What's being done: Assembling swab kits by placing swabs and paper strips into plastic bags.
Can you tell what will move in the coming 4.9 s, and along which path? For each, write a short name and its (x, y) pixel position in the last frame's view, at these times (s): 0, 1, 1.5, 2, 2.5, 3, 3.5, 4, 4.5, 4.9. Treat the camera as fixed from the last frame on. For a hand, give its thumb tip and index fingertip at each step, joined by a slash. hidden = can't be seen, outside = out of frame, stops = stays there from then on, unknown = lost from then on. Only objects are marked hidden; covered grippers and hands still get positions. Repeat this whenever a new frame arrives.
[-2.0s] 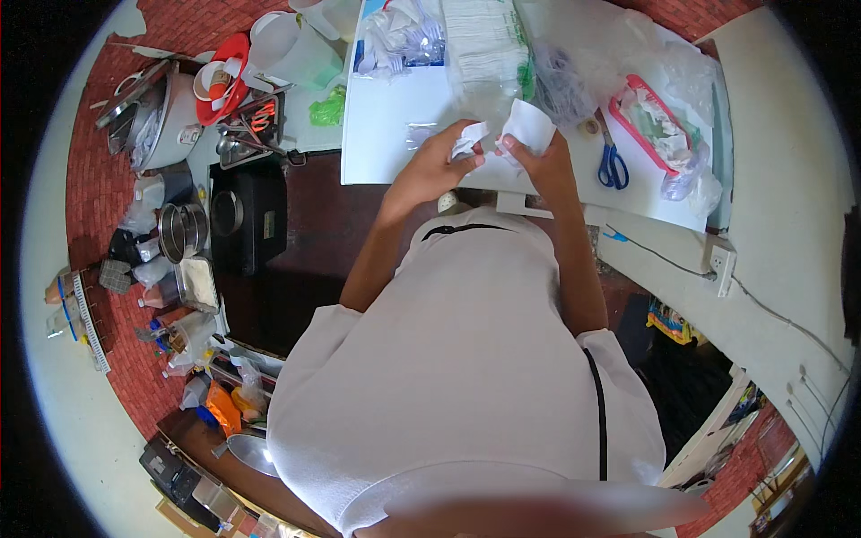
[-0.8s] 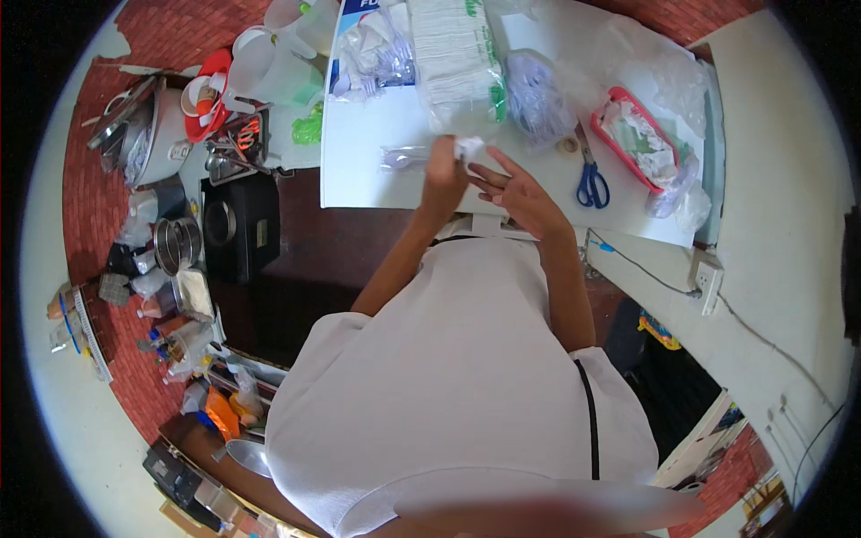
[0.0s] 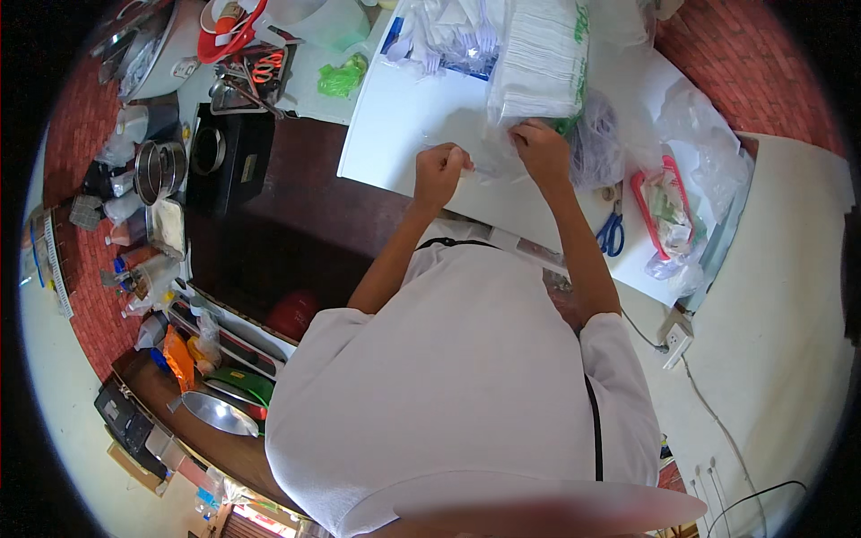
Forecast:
folded white paper napkin: hidden hidden hidden (511, 125) (520, 126) (531, 124) (539, 128) (590, 132) (571, 156) (575, 162)
left hand: (458, 142)/(461, 168) (473, 95)/(471, 97) (501, 123)/(499, 121) (495, 135)/(494, 124) (515, 133)/(507, 120) (523, 119)/(523, 124) (508, 137)/(504, 129) (516, 122)/(498, 124) (521, 135)/(516, 129) (534, 150)/(540, 136)
right hand: (515, 135)/(515, 132) (513, 133)/(512, 124) (513, 135)/(513, 131) (527, 135)/(524, 130) (533, 137)/(536, 130) (530, 130)/(538, 110) (560, 123)/(550, 120) (630, 142)/(619, 132) (599, 163)/(595, 153) (589, 173)/(584, 170)

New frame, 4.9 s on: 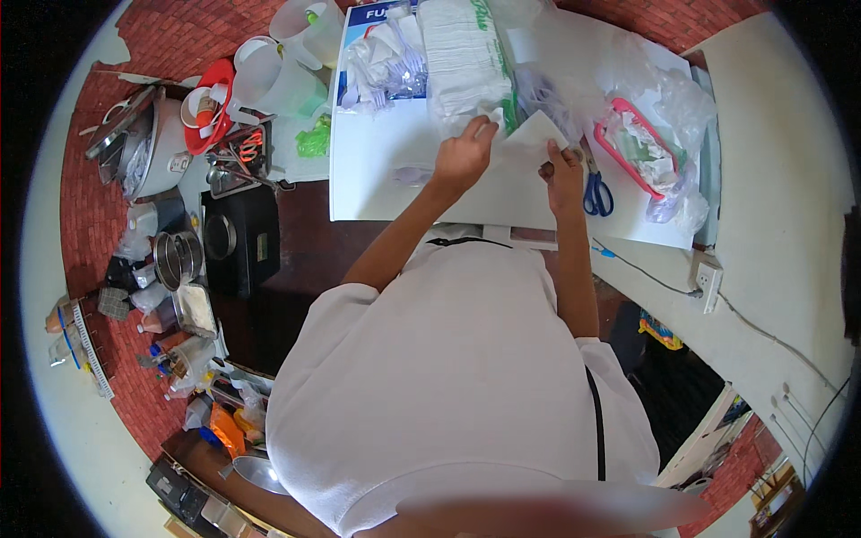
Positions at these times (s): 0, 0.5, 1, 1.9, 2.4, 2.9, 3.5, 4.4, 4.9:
folded white paper napkin: (533, 140) (551, 152) (529, 179) (496, 189) (495, 213) (493, 211) (535, 193) (532, 185) (523, 186)
left hand: (489, 142)/(491, 128) (486, 122)/(487, 116) (508, 156)/(505, 155) (474, 193)/(479, 185) (475, 209)/(479, 200) (486, 214)/(482, 208) (495, 185)/(498, 178) (485, 178)/(481, 160) (500, 191)/(511, 191)
right hand: (549, 144)/(544, 144) (557, 149)/(550, 144) (537, 158)/(496, 171) (514, 200)/(510, 192) (514, 222)/(509, 217) (497, 217)/(491, 217) (537, 193)/(530, 194) (533, 184)/(528, 185) (526, 184)/(517, 180)

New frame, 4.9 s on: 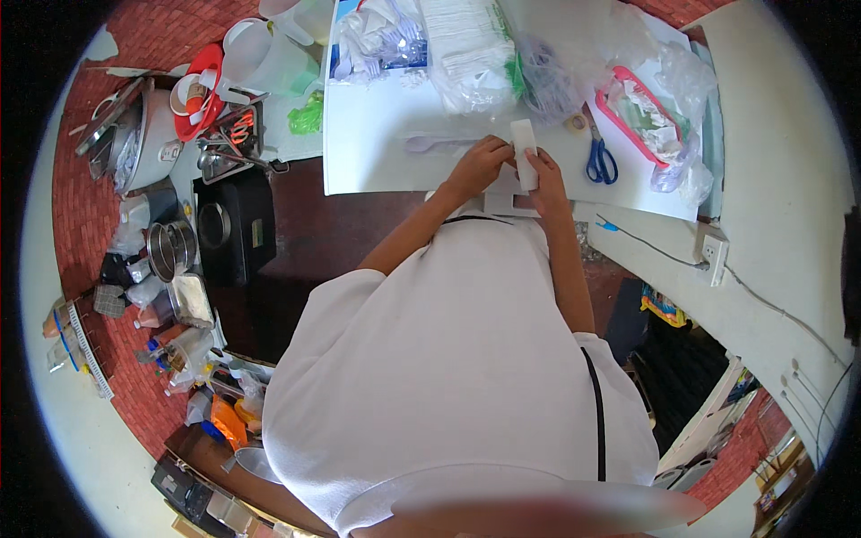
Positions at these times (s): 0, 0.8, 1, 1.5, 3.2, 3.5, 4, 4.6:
clear plastic sleeve with white utensil: (440, 143) (447, 145) (447, 144) (470, 146) (469, 150) (466, 150) (470, 155) (466, 160)
left hand: (502, 158)/(513, 158) (497, 141)/(480, 120) (483, 133)/(474, 117) (502, 143)/(499, 142) (507, 146)/(505, 146) (504, 153)/(502, 153) (503, 154)/(506, 154) (526, 139)/(508, 141)
right hand: (528, 151)/(519, 147) (531, 154)/(522, 149) (533, 153)/(522, 149) (542, 145)/(533, 143) (543, 161)/(537, 156) (540, 155)/(533, 148) (540, 156)/(533, 149) (533, 172)/(528, 160)

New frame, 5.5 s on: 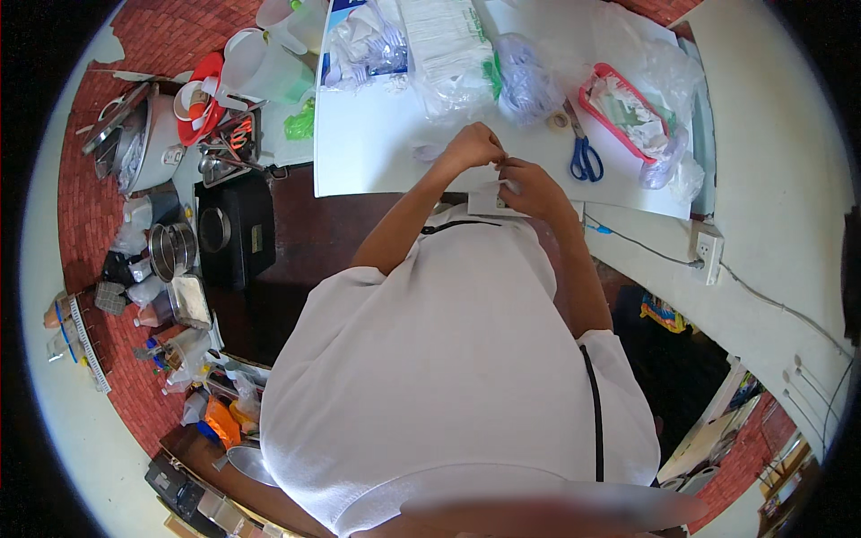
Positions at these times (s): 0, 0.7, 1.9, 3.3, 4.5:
folded white paper napkin: (500, 172) (528, 155) (520, 161) (526, 152) (507, 110)
clear plastic sleeve with white utensil: (432, 153) (430, 153) (438, 154) (436, 151) (490, 121)
left hand: (505, 155)/(495, 156) (501, 142)/(495, 140) (513, 158)/(508, 155) (509, 149)/(509, 144) (489, 112)/(488, 112)
right hand: (504, 191)/(502, 178) (538, 164)/(536, 153) (523, 162)/(533, 160) (533, 154)/(537, 119) (504, 108)/(505, 42)

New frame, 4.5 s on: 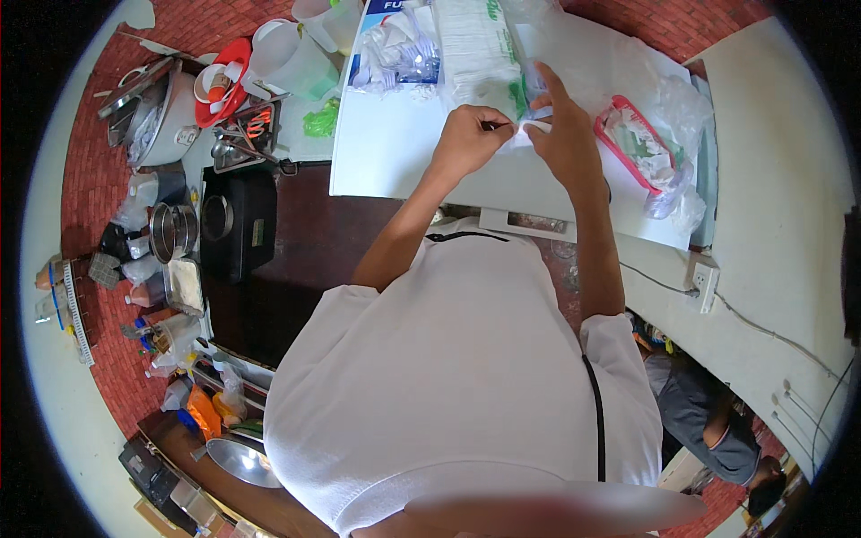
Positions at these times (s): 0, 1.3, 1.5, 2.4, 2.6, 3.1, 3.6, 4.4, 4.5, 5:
folded white paper napkin: (531, 130) (518, 117) (516, 117) (510, 86) (514, 91) (512, 78) (492, 64) stops
clear plastic sleeve with white utensil: (513, 140) (509, 133) (503, 135) (508, 132) (512, 127) (519, 123) (499, 133) (514, 138) (517, 140) (503, 126)
left hand: (513, 131)/(511, 130) (503, 118)/(505, 117) (499, 117)/(502, 116) (517, 99)/(519, 90) (520, 95)/(520, 84) (516, 105)/(514, 91) (501, 84)/(480, 87) (485, 96)/(471, 78) (485, 98)/(469, 81) (492, 95)/(474, 83)
right hand: (528, 128)/(537, 66) (521, 122)/(528, 117) (516, 127)/(523, 121) (521, 111)/(527, 104) (525, 104)/(531, 98) (527, 98)/(531, 94) (499, 123)/(508, 119) (504, 120)/(504, 113) stops

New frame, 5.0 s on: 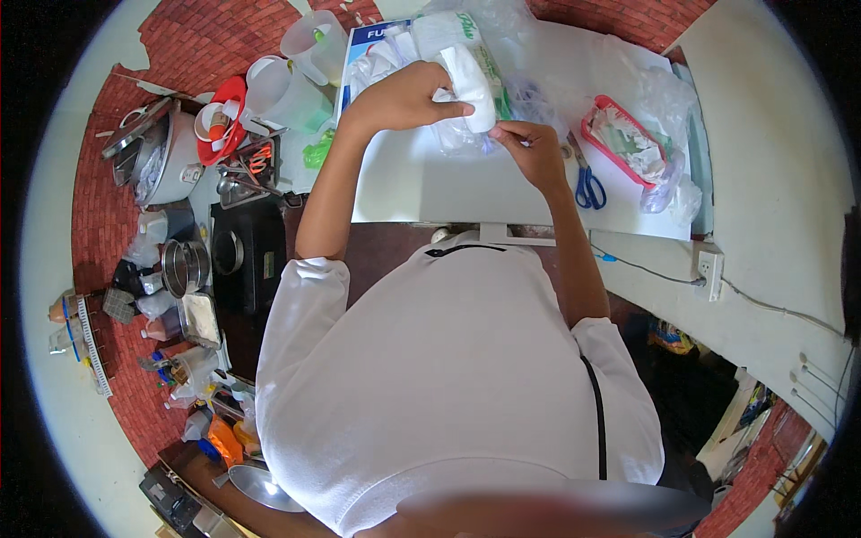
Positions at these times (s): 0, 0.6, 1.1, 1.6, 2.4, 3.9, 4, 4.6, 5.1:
folded white paper napkin: (468, 87) (478, 94) (488, 91) (492, 95) (499, 103) (486, 114) (485, 116) (488, 120) (485, 129)
clear plastic sleeve with white utensil: (490, 141) (489, 141) (492, 139) (504, 143) (508, 144) (475, 139) (476, 139) (486, 133) (495, 132)
left hand: (473, 113)/(456, 103) (478, 118)/(449, 113) (487, 107)/(470, 102) (491, 99)/(472, 102) (496, 101)/(484, 93) (474, 106)/(478, 98) (474, 104)/(480, 96) (469, 97)/(477, 90) (476, 105)/(478, 95)
right hand: (494, 133)/(493, 127) (492, 124)/(490, 104) (502, 112)/(500, 104) (509, 106)/(505, 97) (515, 107)/(510, 97) (497, 124)/(502, 113) (498, 123)/(504, 116) (506, 119)/(513, 114) (509, 121)/(513, 118)

